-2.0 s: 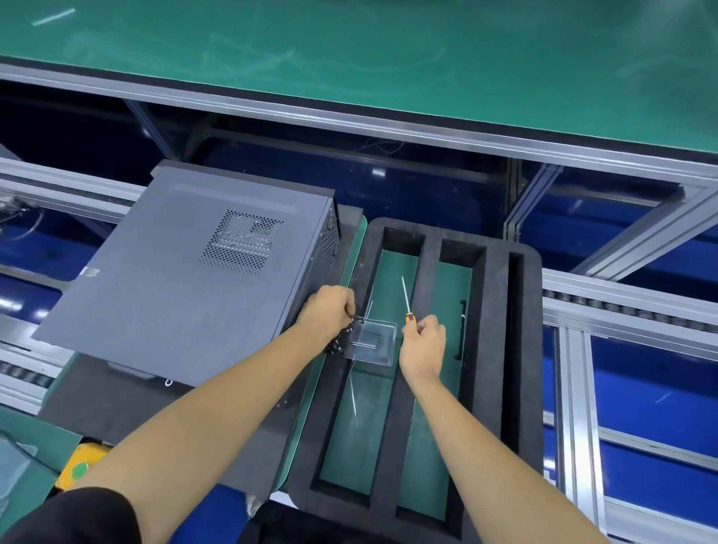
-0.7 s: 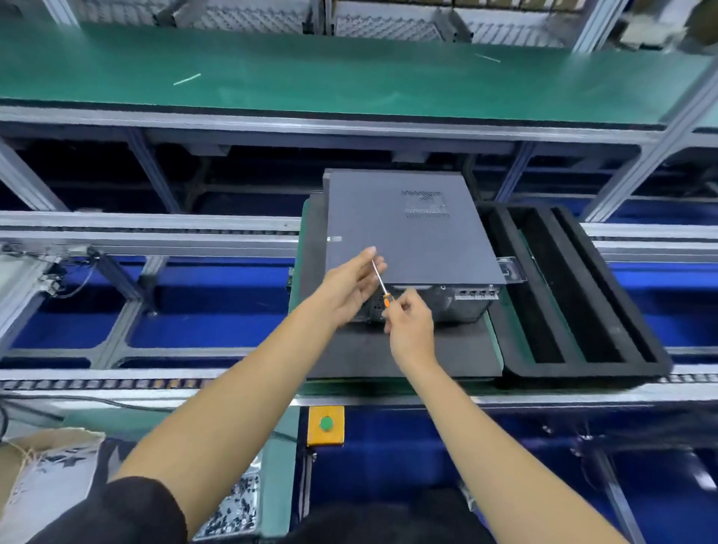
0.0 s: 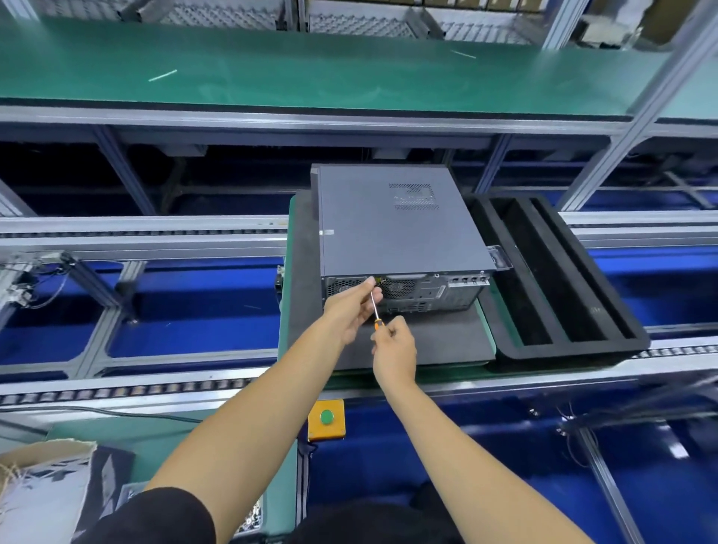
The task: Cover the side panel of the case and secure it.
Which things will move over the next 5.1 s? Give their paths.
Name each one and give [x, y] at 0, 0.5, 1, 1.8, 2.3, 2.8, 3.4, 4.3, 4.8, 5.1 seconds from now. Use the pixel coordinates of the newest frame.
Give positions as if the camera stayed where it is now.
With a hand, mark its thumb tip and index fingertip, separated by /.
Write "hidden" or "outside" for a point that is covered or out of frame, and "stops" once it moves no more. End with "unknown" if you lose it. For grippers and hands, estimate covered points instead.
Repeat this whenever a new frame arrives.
right hand: [381, 328]/[382, 341] [385, 316]/[384, 330] [393, 316]/[396, 329] [394, 314]/[398, 326] [389, 313]/[393, 326] [375, 329]/[368, 332] [373, 330]/[368, 336] [364, 333]/[360, 338] unknown

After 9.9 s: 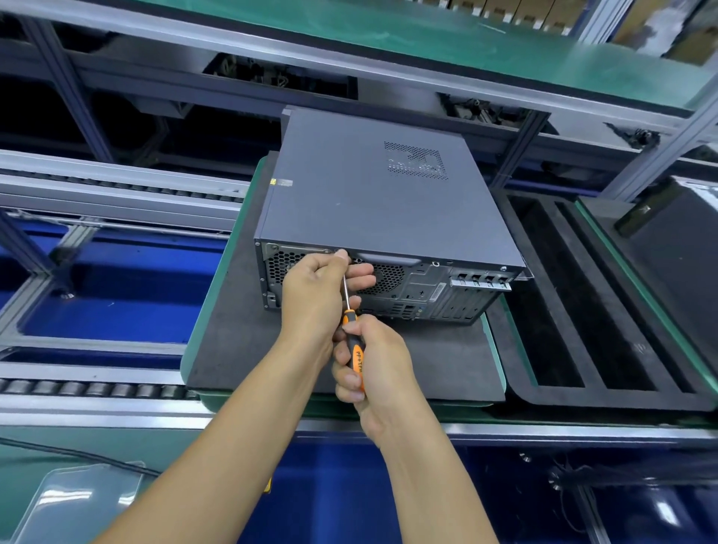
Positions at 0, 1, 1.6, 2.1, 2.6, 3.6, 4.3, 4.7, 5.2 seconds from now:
orange and black screwdriver: [350, 319] [348, 315] [345, 320] [342, 317] [338, 321] [322, 317] [326, 309] [328, 312] [333, 322]
left hand: [341, 253]/[351, 261] [335, 256]/[357, 268] [344, 261]/[351, 267] [346, 259]/[320, 262] [342, 273]/[298, 260] [336, 335]/[319, 340] [340, 326]/[327, 321] [324, 308]/[338, 310] [330, 314]/[351, 340]
right hand: [341, 333]/[339, 342] [334, 328]/[336, 331] [334, 326]/[319, 339] [331, 333]/[323, 345] [331, 328]/[325, 339] [320, 305]/[321, 315] [332, 291]/[317, 293] [336, 289]/[320, 288] [338, 286]/[323, 291]

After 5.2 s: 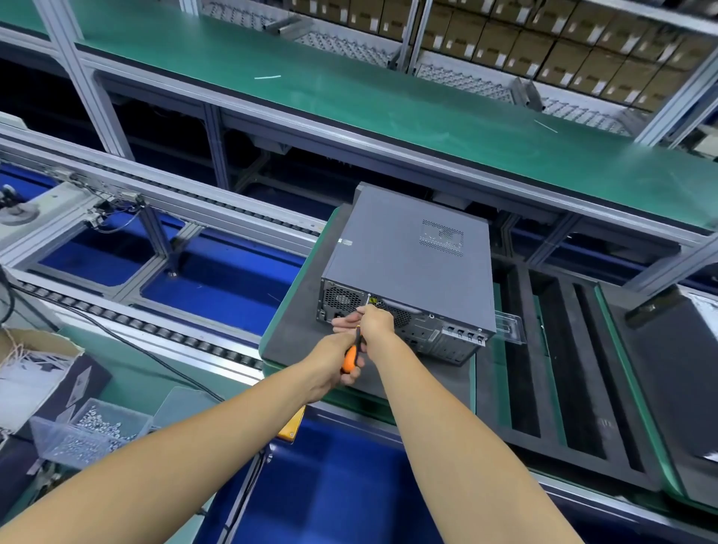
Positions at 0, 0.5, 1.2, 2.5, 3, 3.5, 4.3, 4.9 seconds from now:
left hand: [355, 332]/[363, 350] [354, 329]/[365, 348] [356, 336]/[343, 335] [353, 330]/[341, 343] [354, 325]/[355, 342] [358, 327]/[369, 342] [357, 323]/[368, 335] [357, 321]/[353, 322]

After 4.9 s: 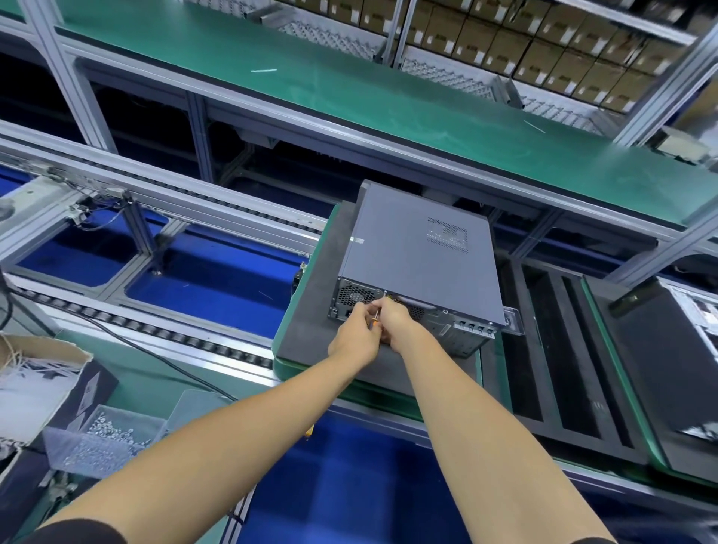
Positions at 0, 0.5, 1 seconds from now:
orange and black screwdriver: [372, 322] [330, 343] [207, 427]
left hand: [377, 319]/[374, 320] [331, 353]/[323, 348] [215, 428]/[207, 418]
right hand: [375, 308]/[367, 308] [362, 349]/[344, 356] [292, 430]/[288, 428]

